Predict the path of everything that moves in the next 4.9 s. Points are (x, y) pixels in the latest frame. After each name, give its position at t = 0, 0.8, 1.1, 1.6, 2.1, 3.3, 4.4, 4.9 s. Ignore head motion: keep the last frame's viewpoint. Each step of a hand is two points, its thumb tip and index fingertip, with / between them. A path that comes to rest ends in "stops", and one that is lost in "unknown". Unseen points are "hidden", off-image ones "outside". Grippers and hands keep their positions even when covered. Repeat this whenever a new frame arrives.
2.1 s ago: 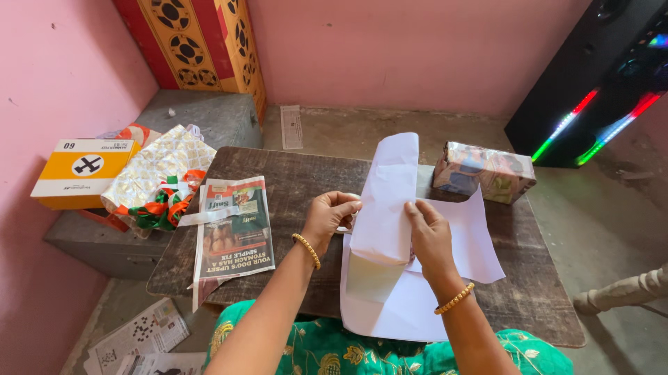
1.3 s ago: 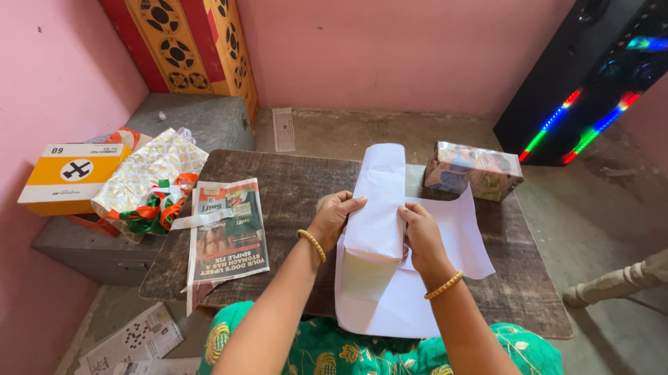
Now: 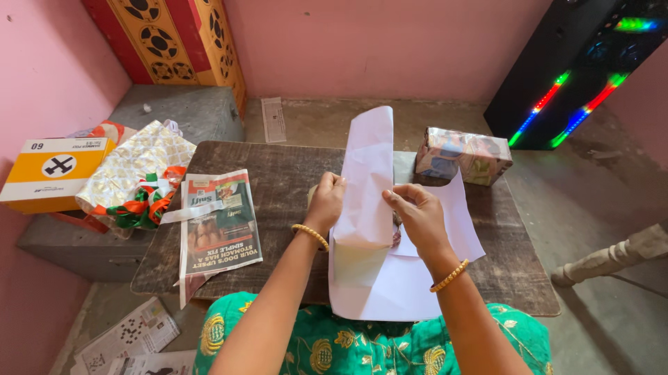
white paper strip: (367, 182) (368, 181) (369, 164) (370, 183) (368, 191) (355, 226) (368, 204) (370, 205)
left hand: (345, 178)/(342, 185) (352, 191)/(349, 181) (346, 195)/(345, 151) (350, 201)/(349, 175) (344, 232)/(329, 187) (354, 235)/(359, 222) (362, 213)/(339, 179) (361, 210)/(350, 175)
right hand: (387, 194)/(388, 194) (395, 176)/(393, 179) (392, 164)/(390, 149) (393, 206)/(391, 172) (390, 242)/(394, 204) (387, 239)/(388, 219) (385, 216)/(397, 214) (395, 210)/(401, 180)

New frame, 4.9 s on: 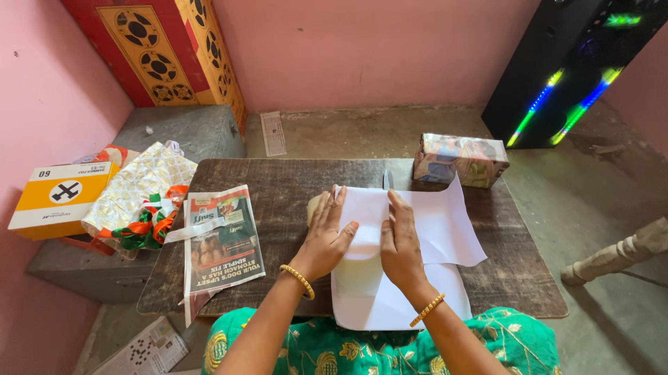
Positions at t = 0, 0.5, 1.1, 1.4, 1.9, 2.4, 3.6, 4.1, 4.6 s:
left hand: (354, 224)/(342, 190) (352, 232)/(344, 197) (384, 243)/(368, 200) (380, 239)/(372, 200) (365, 229)/(330, 191) (339, 211)/(331, 187) (335, 224)/(336, 210) (351, 237)/(356, 211) (379, 247)/(357, 197)
right hand: (387, 222)/(391, 192) (382, 227)/(378, 197) (400, 209)/(391, 191) (387, 213)/(378, 197) (375, 208)/(375, 194) (382, 197)/(381, 187) (374, 196)/(372, 192) (375, 198)/(374, 193) (383, 196)/(380, 195)

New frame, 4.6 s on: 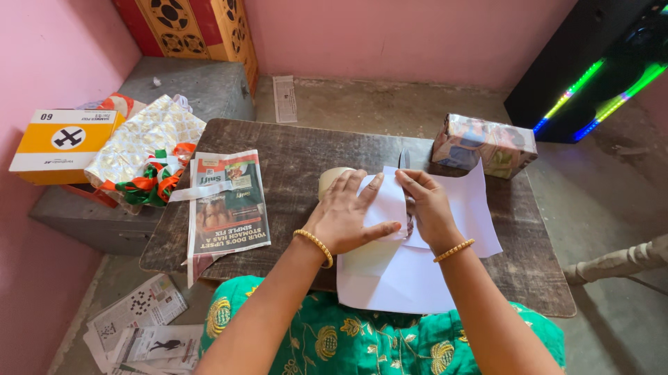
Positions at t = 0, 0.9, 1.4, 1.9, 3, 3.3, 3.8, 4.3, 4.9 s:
white paper strip: (384, 205) (366, 217) (377, 218) (376, 217) (388, 208) (387, 210) (383, 198) stops
left hand: (396, 229)/(377, 174) (376, 256)/(369, 175) (381, 245)/(371, 178) (379, 238)/(368, 178) (408, 222)/(392, 180) (406, 221)/(392, 179) (390, 186)/(385, 159) (275, 180)/(284, 161) (339, 201)/(330, 160)
right hand: (403, 176)/(399, 175) (372, 204)/(377, 172) (385, 241)/(378, 186) (394, 224)/(371, 204) (411, 173)/(398, 167) (396, 177)/(382, 171) (430, 198)/(418, 196) (449, 221)/(442, 218) (440, 248)/(453, 240)

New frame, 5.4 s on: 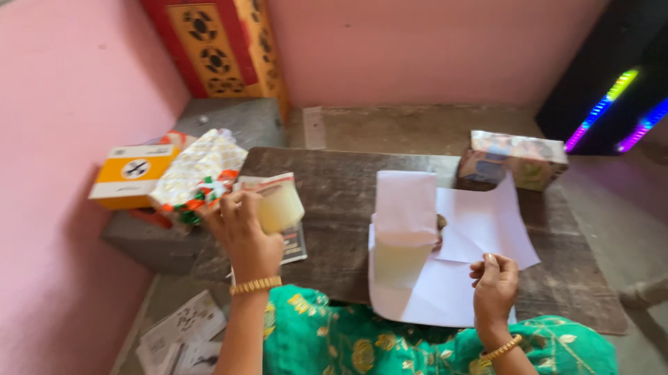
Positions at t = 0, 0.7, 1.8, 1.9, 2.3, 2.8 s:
roll of clear packing tape: (277, 206) (407, 336) (417, 373) (418, 365) (428, 372) (426, 357)
left hand: (267, 228)/(261, 204) outside outside outside outside/(426, 373) outside/(422, 374)
right hand: (484, 252)/(478, 254) (417, 330)/(373, 321) (438, 344)/(406, 330) (440, 342)/(410, 325) (439, 364)/(442, 318) (438, 343)/(421, 322)

